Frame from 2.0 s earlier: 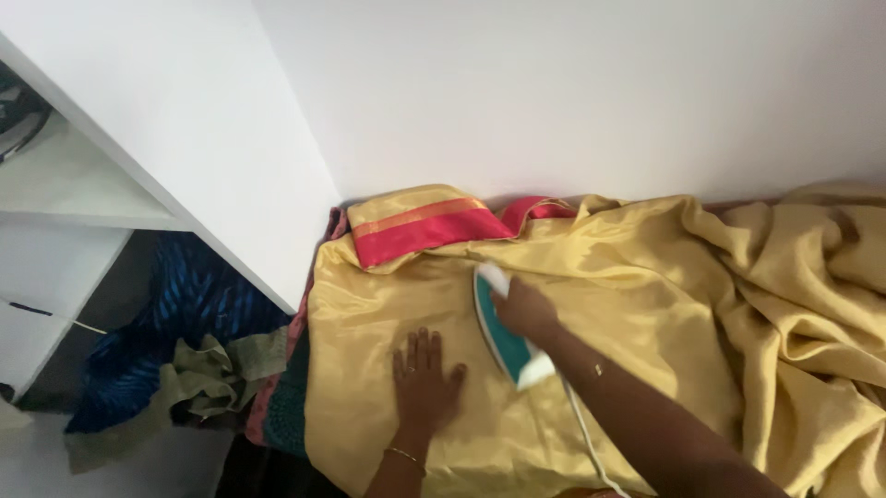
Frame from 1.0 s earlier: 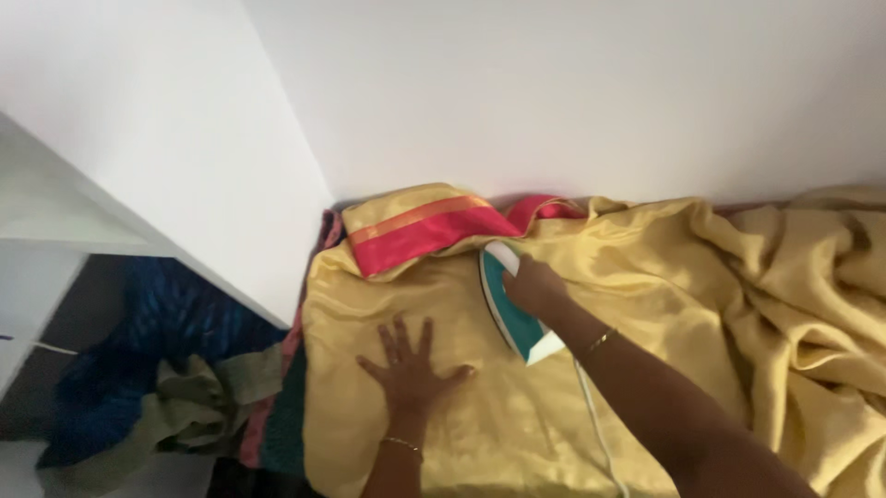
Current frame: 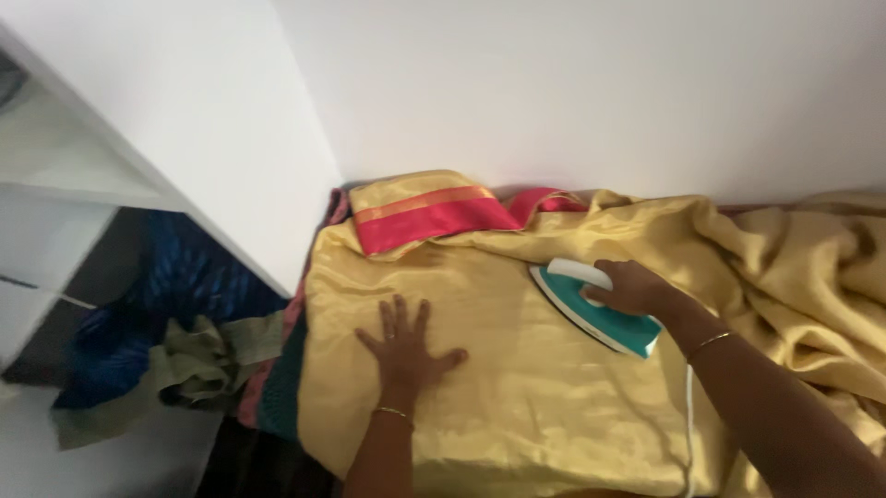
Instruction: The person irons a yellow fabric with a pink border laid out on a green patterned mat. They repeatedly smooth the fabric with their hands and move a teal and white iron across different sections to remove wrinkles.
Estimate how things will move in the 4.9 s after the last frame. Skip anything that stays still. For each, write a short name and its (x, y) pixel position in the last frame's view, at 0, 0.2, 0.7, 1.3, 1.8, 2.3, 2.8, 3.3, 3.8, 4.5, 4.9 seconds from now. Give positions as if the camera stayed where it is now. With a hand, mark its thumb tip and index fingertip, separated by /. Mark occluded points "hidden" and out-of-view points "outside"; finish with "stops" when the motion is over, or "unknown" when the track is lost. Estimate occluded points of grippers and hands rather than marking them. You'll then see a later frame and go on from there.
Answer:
teal and white iron: (595, 308) (559, 304) (412, 294) (359, 374) (421, 351) (496, 432) (345, 422) (445, 408) (583, 401) (714, 402) (584, 349)
left hand: (465, 357)/(422, 301) (465, 354)/(419, 301) (338, 346)/(310, 326) (298, 336)/(293, 323) (362, 351)/(347, 317) (356, 355)/(365, 324) (249, 370)/(274, 324) (399, 379)/(394, 346) (420, 392)/(392, 350) (551, 383)/(518, 339) (542, 379)/(493, 326)
right hand: (584, 293)/(594, 281) (546, 301)/(551, 281) (379, 279)/(377, 262) (327, 341)/(358, 341) (406, 306)/(431, 316) (474, 412)/(494, 401) (327, 379)/(360, 385) (437, 366)/(462, 372) (584, 356)/(604, 366) (701, 359)/(720, 356) (569, 338)/(578, 322)

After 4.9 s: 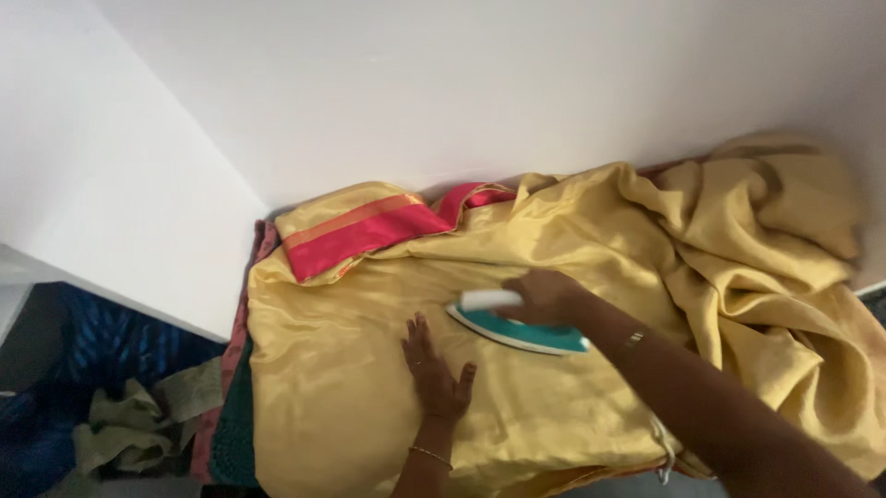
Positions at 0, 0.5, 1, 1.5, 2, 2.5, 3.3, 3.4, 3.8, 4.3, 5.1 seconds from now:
teal and white iron: (518, 324) (456, 320) (592, 341) (656, 278) (636, 277) stops
yellow fabric with pink border: (568, 360) (568, 360) (568, 360) (568, 360) (568, 360) (537, 310) (538, 318) (535, 314) (539, 312) (513, 325) (494, 304)
left hand: (475, 364)/(420, 320) (458, 366)/(407, 320) (467, 353)/(426, 322) (476, 359)/(431, 325) (369, 358)/(305, 359) (327, 338)/(319, 353) (326, 405)/(302, 403) (328, 363)/(272, 349) (306, 353)/(289, 351) (296, 373)/(297, 369) (366, 312)/(342, 284)
right hand: (496, 317)/(506, 299) (427, 306)/(438, 291) (572, 306)/(597, 301) (648, 296)/(668, 290) (573, 330)/(618, 329) (438, 358)/(417, 297) (489, 442)/(493, 427) (466, 403)/(467, 399) (452, 336)/(455, 312) (440, 271)/(437, 214) (407, 225)/(405, 199)

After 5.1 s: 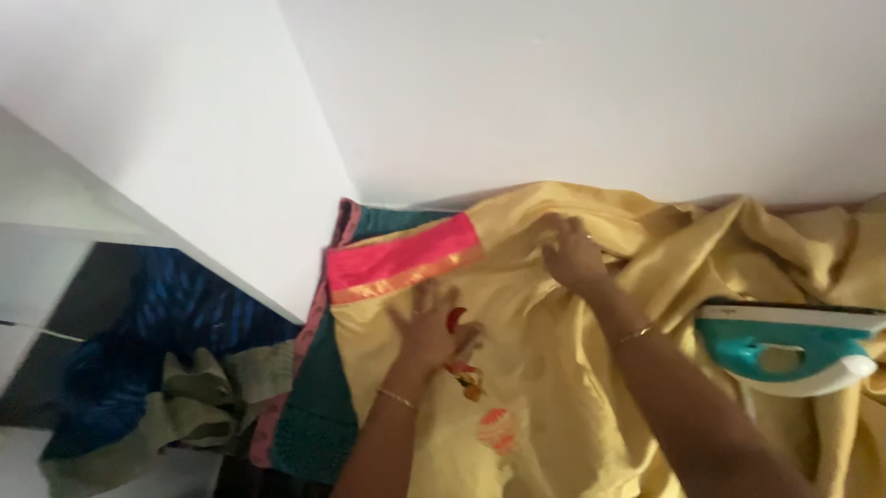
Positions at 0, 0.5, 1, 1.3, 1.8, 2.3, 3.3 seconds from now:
teal and white iron: (786, 346) (786, 346) (791, 368) outside outside (808, 362) (825, 402)
yellow fabric with pink border: (602, 353) (642, 373) (677, 396) (692, 410) (689, 421) (722, 448) (711, 439)
left hand: (479, 332)/(457, 297) (474, 322)/(449, 282) (545, 317)/(537, 290) (774, 479)/(759, 458) outside outside outside/(764, 491)
right hand: (536, 252)/(538, 226) (615, 365)/(646, 340) (770, 404)/(829, 409) outside outside (866, 360)/(867, 323) (859, 378)/(875, 355)

